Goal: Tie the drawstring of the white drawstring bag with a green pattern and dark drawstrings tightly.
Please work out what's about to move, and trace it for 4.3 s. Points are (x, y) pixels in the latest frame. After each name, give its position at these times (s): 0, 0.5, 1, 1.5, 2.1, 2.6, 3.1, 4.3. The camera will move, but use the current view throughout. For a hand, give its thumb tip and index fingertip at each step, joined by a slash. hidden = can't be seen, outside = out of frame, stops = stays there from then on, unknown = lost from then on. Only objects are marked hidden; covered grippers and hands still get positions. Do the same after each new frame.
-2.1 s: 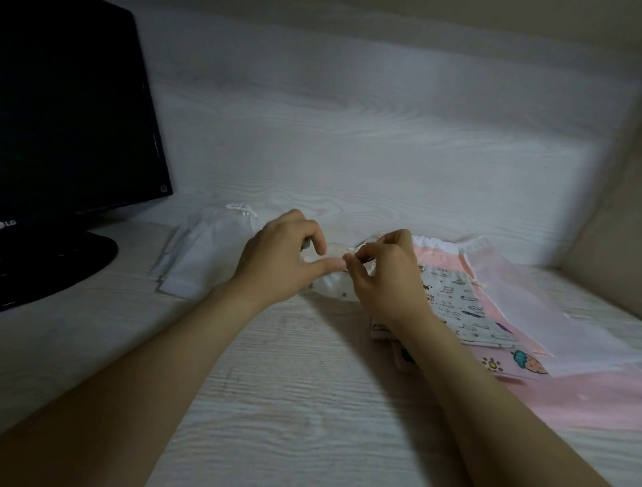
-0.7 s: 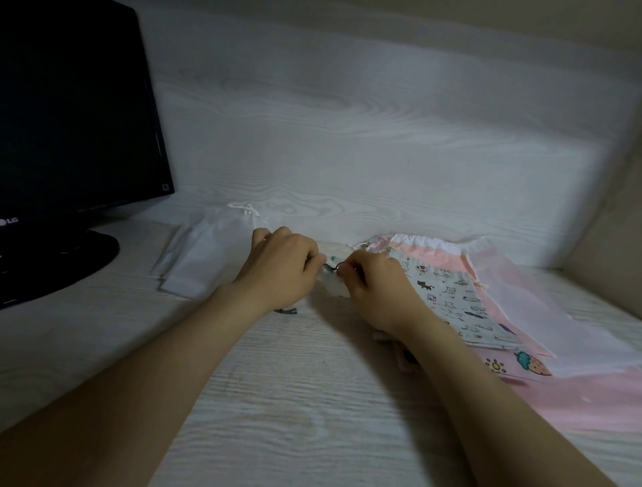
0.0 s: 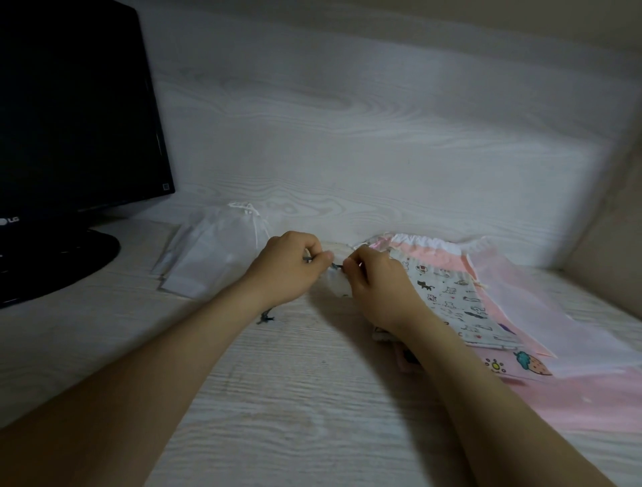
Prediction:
white drawstring bag with green cactus pattern: (336, 279) (336, 278) (334, 277) (332, 284) (331, 289) (335, 292) (339, 293) (344, 292)
left hand: (332, 252)/(321, 270) (332, 251)/(324, 266) (319, 230)/(317, 255) (329, 231)/(323, 246) (329, 237)/(330, 254) (338, 252)/(339, 262) (339, 260)/(345, 271) (341, 272)/(339, 288)
right hand: (348, 261)/(349, 274) (348, 256)/(355, 271) (350, 262)/(356, 273) (341, 263)/(347, 274) (336, 262)/(335, 263) (338, 257)/(344, 262) (350, 256)/(352, 260) (360, 239)/(356, 259)

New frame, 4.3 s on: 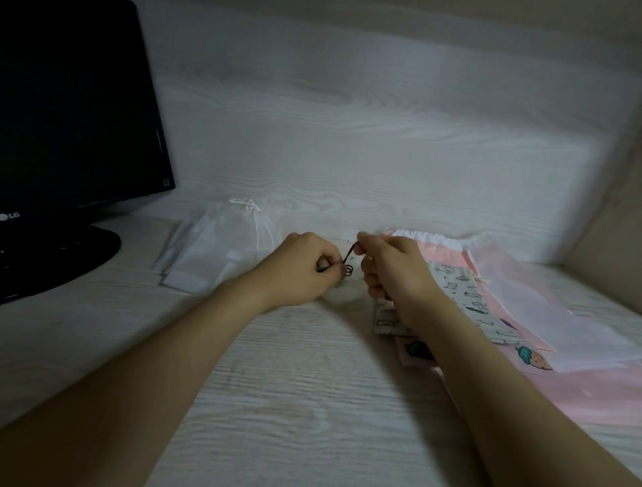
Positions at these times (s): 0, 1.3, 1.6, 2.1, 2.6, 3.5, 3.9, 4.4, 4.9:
white drawstring bag with green cactus pattern: (345, 287) (340, 288) (337, 290) (336, 282) (340, 283) (332, 274) (327, 277) (332, 277) (333, 258)
left hand: (342, 268)/(341, 283) (338, 260)/(341, 273) (336, 276)/(344, 278) (336, 260)/(334, 248) (330, 259)/(337, 253) (300, 190)/(292, 211) (287, 204)/(274, 213) (298, 230)/(286, 237) (295, 260)/(321, 236)
right hand: (362, 234)/(357, 254) (339, 266)/(332, 260) (354, 265)/(336, 270) (344, 262)/(342, 272) (350, 258)/(342, 263) (349, 253)/(347, 260) (350, 263)/(349, 264) (370, 272)/(361, 272) (360, 232)/(359, 232)

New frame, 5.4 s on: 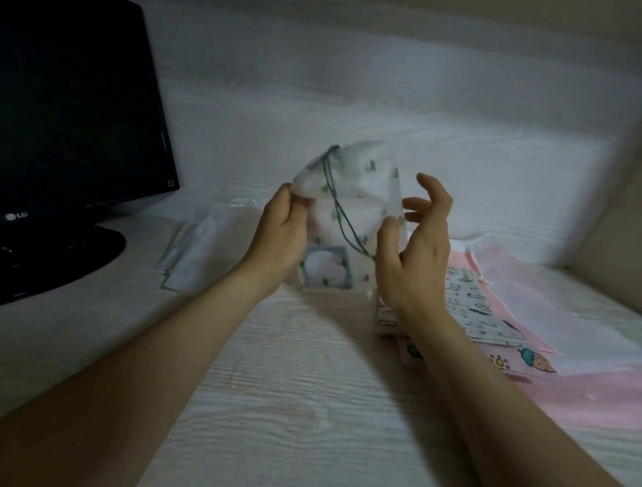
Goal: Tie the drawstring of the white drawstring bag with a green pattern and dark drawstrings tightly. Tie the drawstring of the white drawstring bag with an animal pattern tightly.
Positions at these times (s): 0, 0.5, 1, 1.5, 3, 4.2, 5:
white drawstring bag with green cactus pattern: (346, 218) (292, 255) (267, 256) (235, 243) (231, 252) stops
white drawstring bag with cat pattern: (460, 305) (460, 305) (460, 305) (460, 305) (467, 300) (364, 298) (355, 285)
pink drawstring bag with fruit pattern: (500, 357) (500, 357) (500, 357) (500, 357) (500, 357) (384, 347) (373, 330)
left hand: (298, 200)/(314, 200) (252, 197)/(246, 205) (247, 225)/(232, 217) (300, 260)/(256, 220) (342, 295)/(352, 292) (311, 241)/(323, 242) (288, 251)/(307, 230)
right hand: (396, 219)/(422, 179) (336, 244)/(340, 210) (320, 287)/(302, 251) (316, 294)/(303, 272) (400, 265)/(403, 269) (352, 256)/(363, 274) (416, 260)/(399, 239)

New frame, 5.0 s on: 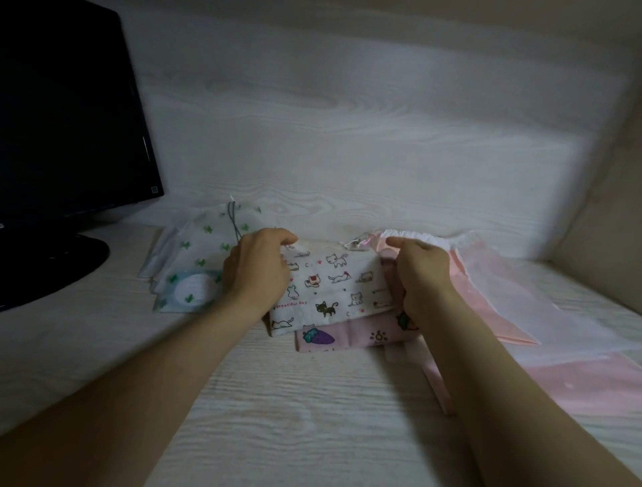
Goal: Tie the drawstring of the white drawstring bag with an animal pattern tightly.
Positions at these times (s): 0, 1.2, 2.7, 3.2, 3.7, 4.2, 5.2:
white drawstring bag with cat pattern: (331, 286) (333, 290) (321, 279) (329, 254) (338, 283) (334, 278) (317, 253)
pink drawstring bag with fruit pattern: (356, 329) (449, 306) stops
left hand: (274, 254)/(292, 232) (318, 245)/(326, 185) (288, 222)/(298, 235) (294, 230)/(297, 248) (323, 298)/(298, 305) (307, 281)/(309, 287) (252, 226)/(269, 215)
right hand: (401, 259)/(384, 239) (335, 233)/(331, 241) (333, 325)/(341, 312) (356, 268)/(350, 267) (369, 257)/(359, 278) (353, 270)/(360, 255) (392, 226)/(385, 221)

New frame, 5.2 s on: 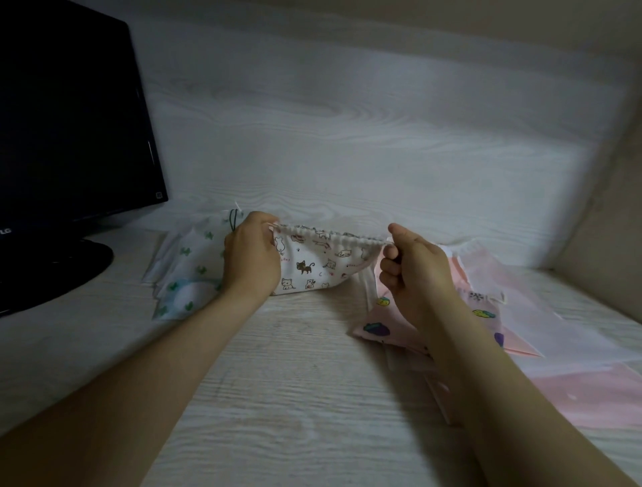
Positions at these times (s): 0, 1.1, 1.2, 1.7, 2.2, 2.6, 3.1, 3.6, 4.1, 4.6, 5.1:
white drawstring bag with cat pattern: (319, 260) (320, 280) (319, 280) (321, 281) (318, 286) (319, 286) (317, 285) (319, 290) (324, 298) (323, 307) (320, 305)
left hand: (255, 233)/(272, 221) (234, 233)/(252, 223) (245, 232)/(261, 229) (299, 252)/(298, 261) (293, 243)/(294, 253) (314, 240)/(313, 238) (300, 249)/(304, 242) (305, 249)/(309, 241) (323, 257)/(337, 251) (343, 260)/(351, 281) (328, 258)/(336, 265)
right hand: (394, 234)/(387, 229) (425, 258)/(423, 244) (423, 250)/(415, 234) (353, 270)/(347, 255) (353, 268)/(346, 269) (356, 260)/(354, 275) (348, 259)/(368, 282) (351, 273)/(369, 284) (356, 234)/(382, 257) (352, 235)/(341, 240) (333, 257)/(343, 242)

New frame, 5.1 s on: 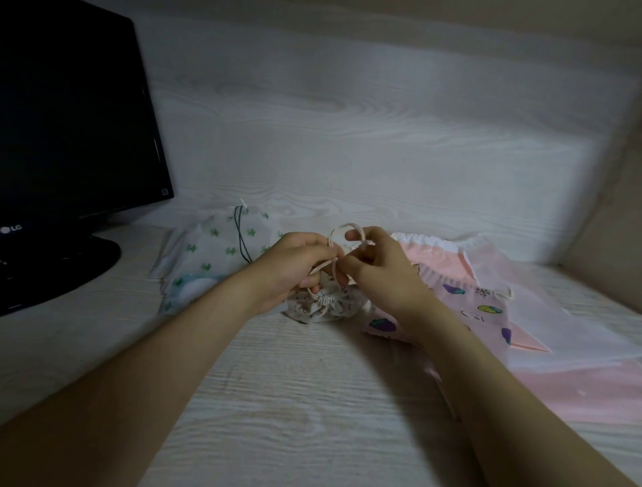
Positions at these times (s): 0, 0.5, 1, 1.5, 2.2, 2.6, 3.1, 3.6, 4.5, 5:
white drawstring bag with cat pattern: (326, 300) (323, 301) (330, 296) (336, 292) (325, 275) (329, 284) (335, 291) stops
left hand: (333, 253)/(342, 261) (322, 247)/(332, 245) (330, 269)/(331, 253) (342, 252)/(344, 256) (278, 217)/(273, 221) (336, 252)/(327, 249) (338, 266)/(320, 275) (328, 255)/(319, 262) (329, 228)/(326, 248) (328, 235)/(327, 253)
right hand: (339, 252)/(349, 238) (334, 253)/(332, 248) (351, 256)/(345, 261) (356, 243)/(346, 252) (362, 239)/(354, 248) (375, 248)/(361, 248) (366, 246)/(358, 253) (357, 246)/(359, 259) (347, 257)/(361, 275) (348, 244)/(343, 251)

